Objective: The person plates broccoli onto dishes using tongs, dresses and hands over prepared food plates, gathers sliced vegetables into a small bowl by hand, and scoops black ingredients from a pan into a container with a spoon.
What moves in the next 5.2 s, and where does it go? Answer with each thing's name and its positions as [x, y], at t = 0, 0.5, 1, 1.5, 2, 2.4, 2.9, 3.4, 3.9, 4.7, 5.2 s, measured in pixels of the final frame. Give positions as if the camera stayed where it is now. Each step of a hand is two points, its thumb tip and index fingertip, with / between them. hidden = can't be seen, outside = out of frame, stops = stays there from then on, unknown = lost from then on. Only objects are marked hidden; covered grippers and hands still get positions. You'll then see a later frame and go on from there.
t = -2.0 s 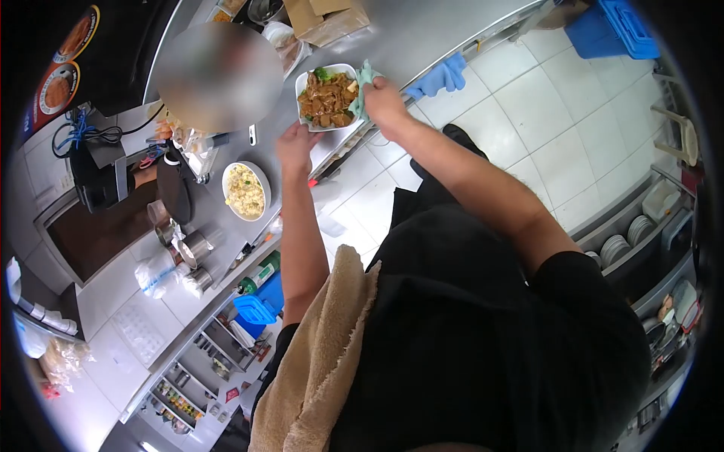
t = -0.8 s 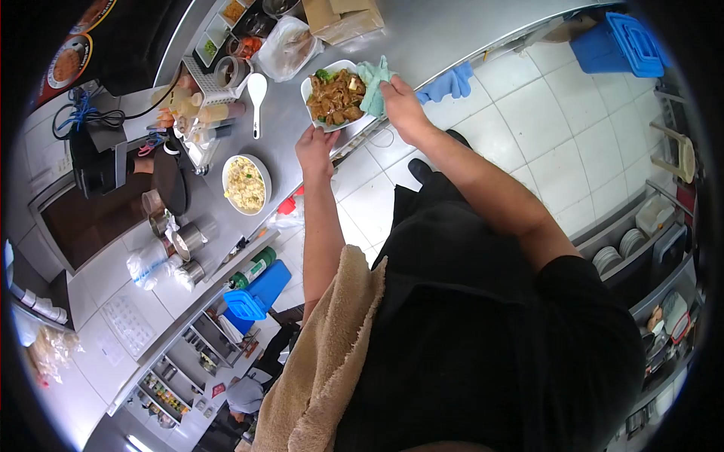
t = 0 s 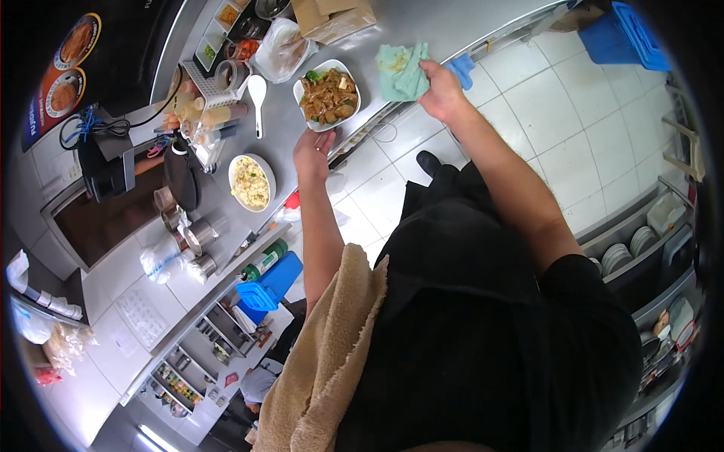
white square dish of stir-fry: [327, 96] [327, 96] [327, 96] [327, 96] [327, 96] [327, 96] [327, 96] [327, 96] [327, 96] [301, 120] [209, 253]
green cloth: [402, 71] [430, 21] [425, 15] stops
squeeze bottle with yellow label: [224, 113] [224, 113] [224, 113] [224, 113] [221, 114] [224, 117] [249, 101] [321, 87] [323, 88] [218, 112] [223, 117]
left hand: [309, 130]/[317, 125] [312, 158]/[319, 151] [355, 171]/[353, 167] [383, 233]/[383, 234] [380, 247]/[384, 247] [342, 232]/[346, 230] [341, 223]/[345, 222] [351, 225]/[356, 223] [333, 204]/[338, 207] [301, 141]/[309, 141] [247, 244]/[251, 235]
right hand: [418, 60]/[403, 58] outside [362, 73]/[363, 74] [264, 101]/[265, 89] [211, 134]/[213, 113] [203, 119]/[199, 120] [225, 97]/[219, 105] [319, 107]/[316, 85] [324, 106]/[317, 87] [215, 128]/[204, 115] [221, 125]/[211, 110]

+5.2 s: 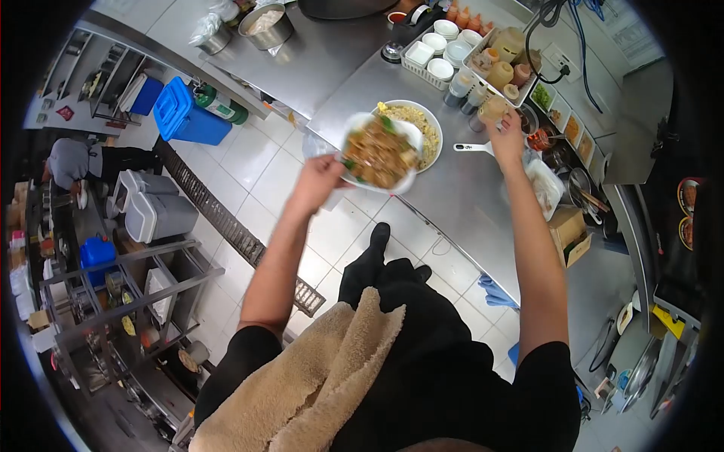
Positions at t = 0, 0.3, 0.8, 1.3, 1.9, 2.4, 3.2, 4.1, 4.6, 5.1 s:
white square dish of stir-fry: [380, 153] [331, 67] [345, 31] [444, 31] [444, 31] [444, 31] [444, 31] [444, 31] hidden hidden
green cloth: [551, 294] [551, 294] [551, 294] [551, 294] [508, 276] [543, 304] [560, 280] stops
left hand: [342, 163]/[351, 163] [304, 89]/[310, 94] [318, 55]/[320, 59] [297, 68]/[293, 68] [507, 281]/[515, 265] [543, 321]/[553, 312] [465, 309]/[491, 291] [422, 260]/[451, 254] [431, 267]/[441, 259] [394, 367]/[404, 365]
right hand: [489, 121]/[505, 110] [509, 199]/[513, 192] [484, 290]/[487, 286] [510, 287]/[523, 281] [518, 281]/[515, 279] [548, 321]/[551, 311] [434, 337]/[439, 338] [401, 317]/[401, 318] [357, 344]/[355, 343] [292, 393]/[290, 386]

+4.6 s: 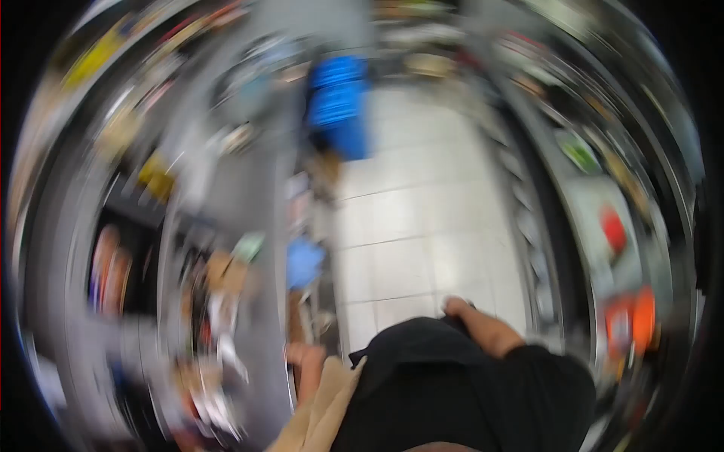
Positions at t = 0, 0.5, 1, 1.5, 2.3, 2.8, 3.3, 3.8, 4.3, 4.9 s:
small steel bowl: hidden [647, 189] [647, 189] [647, 189] [662, 178] [643, 170] [654, 217] [658, 282] [640, 236] [620, 199]
steel mixing bowl: hidden [636, 158] [636, 158] [636, 158] [636, 158] [640, 168] [651, 214] [657, 277] [638, 234] [618, 200]
left hand: [320, 338]/[312, 334] [419, 278]/[414, 268] [466, 220]/[460, 221] [457, 184]/[453, 187] [472, 201]/[466, 201] [467, 217]/[459, 217] [462, 204]/[460, 205] [462, 178]/[459, 181] [478, 226]/[473, 224] [448, 252]/[440, 248]
right hand: [444, 311]/[448, 310] [547, 301]/[545, 307] [558, 238]/[555, 243] [644, 198]/[647, 198] [662, 185]/[662, 188] [643, 178]/[642, 179] [670, 214]/[670, 215] [655, 283]/[652, 289] [647, 245]/[650, 248] [630, 200]/[638, 203]

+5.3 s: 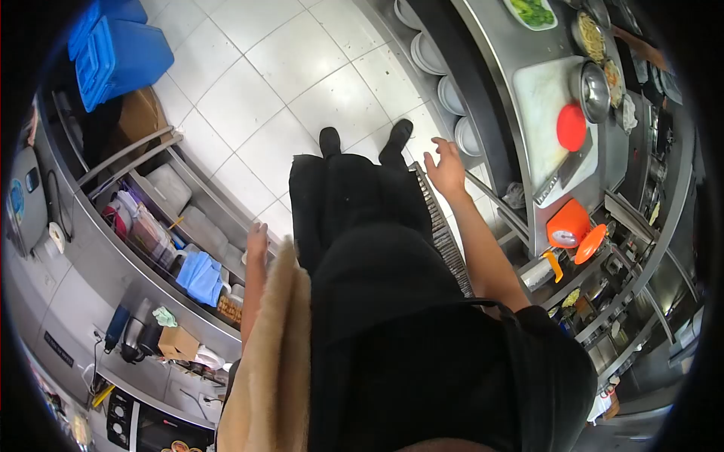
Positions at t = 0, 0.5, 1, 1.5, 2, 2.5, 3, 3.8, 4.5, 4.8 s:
small steel bowl: [594, 92] [594, 92] [594, 92] [594, 92] [594, 92] [594, 92] [594, 92] [606, 103] [582, 273] [571, 303]
round white plate: [451, 95] [451, 95] [446, 101] [441, 106] [370, 141] [605, 136] [614, 168] [621, 156] stops
left hand: [264, 223]/[260, 221] [267, 235]/[259, 228] [283, 255]/[272, 251] [284, 252]/[274, 244] [276, 216]/[267, 206] [284, 177]/[276, 161] [322, 176]/[308, 159] [355, 149]/[345, 130] [601, 284]/[593, 267] [582, 311]/[578, 298]
right hand: [431, 152]/[438, 141] [431, 115]/[429, 119] [447, 104]/[440, 104] [450, 116]/[443, 116] [391, 154]/[385, 156] [593, 177]/[589, 161] [610, 158]/[607, 164] [620, 128]/[624, 129] [599, 300]/[602, 295] [579, 325]/[582, 321]

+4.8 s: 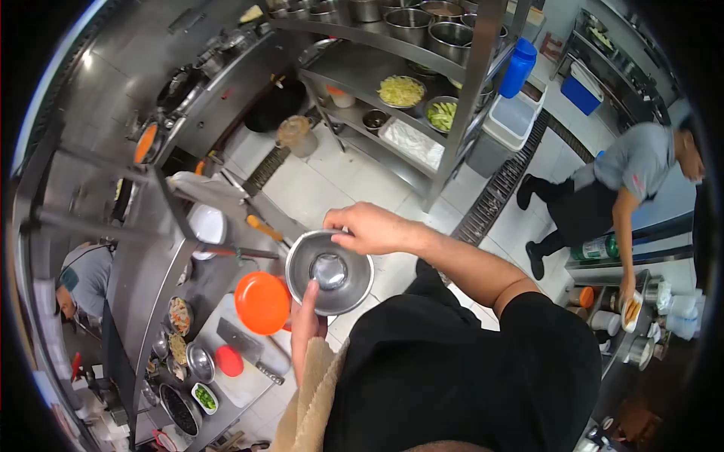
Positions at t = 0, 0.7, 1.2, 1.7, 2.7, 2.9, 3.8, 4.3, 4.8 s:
small steel bowl: [329, 272] [328, 131] [272, 61] [287, 2] outside outside outside outside [252, 19]
pinch of ginger strips: hidden hidden hidden outside outside outside outside outside [251, 24]
red pepper strips: hidden hidden hidden hidden hidden hidden hidden outside [261, 21]
left hand: [303, 284]/[312, 273] [301, 125]/[318, 128] [250, 55]/[263, 58] outside/[278, 0] outside outside outside outside [236, 17]/[240, 21]
right hand: [335, 242]/[329, 230] outside [366, 1]/outside outside outside outside outside outside outside

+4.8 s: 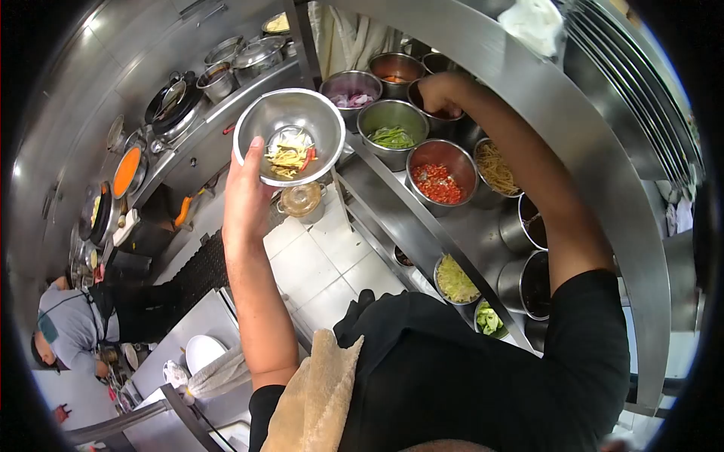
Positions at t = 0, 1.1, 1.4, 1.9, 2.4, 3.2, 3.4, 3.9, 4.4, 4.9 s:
small steel bowl: [288, 137] [363, 88] [386, 80] [284, 120] [294, 138] [315, 129] [315, 129] [303, 141] [330, 143] [360, 216]
pinch of ginger strips: [287, 158] [353, 106] [377, 98] [285, 141] [294, 157] [310, 149] [311, 149] [300, 160] [323, 164] hidden
red pepper strips: [308, 157] [372, 115] [399, 106] [306, 137] [313, 156] [331, 150] [332, 150] [319, 160] [346, 165] hidden
orange carrot strips: hidden [444, 66] [386, 66] [290, 130] [299, 147] [316, 139] [317, 140] [304, 149] [331, 156] [367, 225]
green pepper strips: hidden hidden hidden hidden [382, 124] [397, 98] [381, 112] [383, 123] [338, 126] [372, 209]
left hand: [256, 138]/[263, 129] [341, 70]/[339, 70] [352, 60]/[363, 65] [250, 120]/[266, 114] [261, 135]/[274, 128] [281, 124]/[285, 115] [283, 124]/[286, 116] [271, 138]/[277, 130] [294, 136]/[304, 128] [336, 207]/[339, 184]
right hand: [436, 103]/[436, 105] [423, 48]/[414, 42] [392, 72]/[381, 67] [375, 110]/[376, 102] [389, 126]/[391, 118] [394, 103]/[401, 103] [389, 117]/[389, 113] [394, 123]/[398, 117] [356, 131]/[355, 122] [359, 193]/[350, 183]

